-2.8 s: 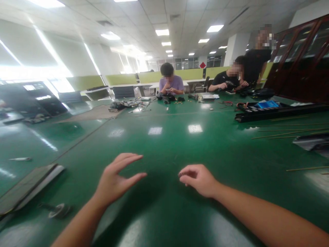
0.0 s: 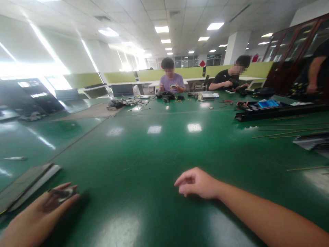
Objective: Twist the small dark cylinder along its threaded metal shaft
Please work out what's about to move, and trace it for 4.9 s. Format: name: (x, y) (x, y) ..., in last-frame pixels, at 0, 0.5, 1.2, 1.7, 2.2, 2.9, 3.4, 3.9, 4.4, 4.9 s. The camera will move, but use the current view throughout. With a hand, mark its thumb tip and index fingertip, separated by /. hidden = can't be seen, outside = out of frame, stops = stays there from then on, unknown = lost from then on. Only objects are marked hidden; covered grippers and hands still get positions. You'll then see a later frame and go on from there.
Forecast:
small dark cylinder with threaded metal shaft: (130, 168) (153, 155) (176, 171) (177, 173) (178, 173) (178, 172) (177, 173) (177, 172) stops
right hand: (179, 193)/(175, 187) (186, 173)/(182, 162) (188, 177)/(183, 167) (187, 178)/(182, 172) (185, 178)/(182, 172) (183, 176)/(181, 174) (184, 176)/(182, 175) (184, 176)/(183, 175) (184, 175)/(183, 175) (184, 173)/(183, 174)

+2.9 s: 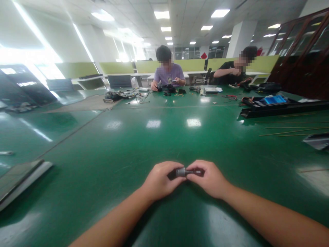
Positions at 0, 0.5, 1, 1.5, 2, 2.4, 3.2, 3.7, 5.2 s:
small dark cylinder with threaded metal shaft: (182, 172) (182, 173) (182, 172) (181, 170) (180, 170) (180, 170) (178, 168) (177, 167) (175, 165)
left hand: (185, 179)/(184, 169) (183, 179)/(183, 169) (183, 178)/(183, 168) (182, 177)/(182, 167) (182, 176)/(182, 167) (181, 176)/(181, 166) (180, 175)/(180, 165) (179, 173)/(179, 164) (177, 172)/(177, 162)
right hand: (188, 176)/(186, 174) (189, 176)/(187, 175) (189, 177)/(188, 175) (189, 175)/(188, 174) (189, 173)/(188, 173) (189, 173)/(189, 173) (189, 171)/(188, 171) (190, 170)/(189, 170) (192, 168)/(193, 167)

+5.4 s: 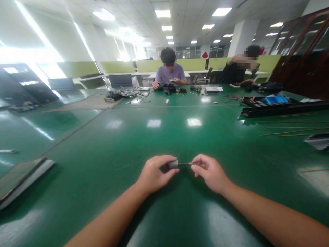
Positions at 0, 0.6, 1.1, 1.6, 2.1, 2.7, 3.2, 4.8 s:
small dark cylinder with threaded metal shaft: (175, 164) (175, 164) (174, 164) (174, 163) (160, 152) hidden hidden (58, 207)
left hand: (176, 170)/(177, 161) (176, 170)/(176, 161) (176, 170)/(176, 161) (175, 168)/(175, 160) (167, 155)/(165, 147) unknown
right hand: (192, 167)/(192, 166) (192, 167)/(192, 166) (192, 167)/(192, 166) (191, 167)/(192, 166) (196, 157)/(195, 170) (192, 160)/(192, 170) (185, 180)/(184, 180) (186, 175)/(180, 188)

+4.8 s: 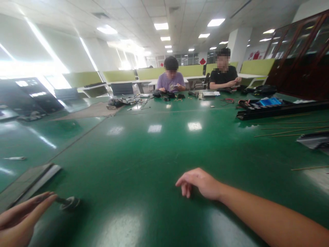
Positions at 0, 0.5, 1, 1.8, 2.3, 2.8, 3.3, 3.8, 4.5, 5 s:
small dark cylinder with threaded metal shaft: (69, 203) (86, 184) (96, 173) (173, 173) (175, 174) stops
right hand: (182, 175)/(177, 188) (181, 177)/(177, 189) (181, 179)/(176, 185) (184, 183)/(181, 167) (184, 183)/(181, 173) (183, 180)/(181, 175) (183, 180)/(181, 177) (183, 179)/(181, 178) stops

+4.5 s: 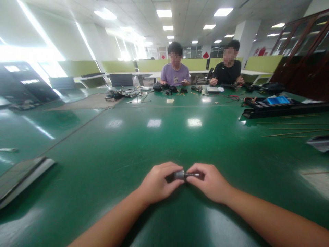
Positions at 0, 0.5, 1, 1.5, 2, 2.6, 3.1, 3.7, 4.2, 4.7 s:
small dark cylinder with threaded metal shaft: (181, 175) (181, 175) (180, 174) (179, 174) (178, 173) (176, 171) (175, 170) stops
left hand: (182, 182)/(185, 172) (182, 181)/(185, 172) (181, 180)/(184, 171) (181, 179)/(183, 171) (179, 179)/(182, 170) (177, 177)/(180, 167) (176, 176)/(178, 166) stops
right hand: (188, 179)/(187, 179) (188, 180)/(187, 179) (189, 178)/(188, 179) (189, 177)/(188, 178) (189, 176)/(189, 177) (190, 174)/(190, 175) (190, 173)/(190, 174) (192, 172)/(191, 173) stops

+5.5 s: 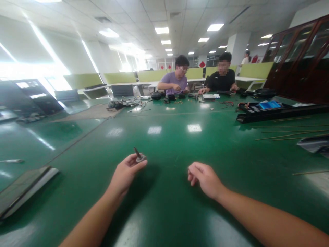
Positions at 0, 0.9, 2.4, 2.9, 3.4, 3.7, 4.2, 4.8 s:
small dark cylinder with threaded metal shaft: (140, 157) (38, 225) (38, 225) (74, 189) (96, 167) (162, 155) (178, 182) (177, 183)
left hand: (147, 161)/(144, 157) (153, 198)/(152, 177) unknown
right hand: (189, 166)/(189, 176) (180, 201)/(176, 194) (181, 203)/(176, 198) (181, 203)/(176, 198) (181, 200)/(176, 193) (186, 181)/(184, 174) (187, 189)/(182, 179) (187, 190)/(182, 182)

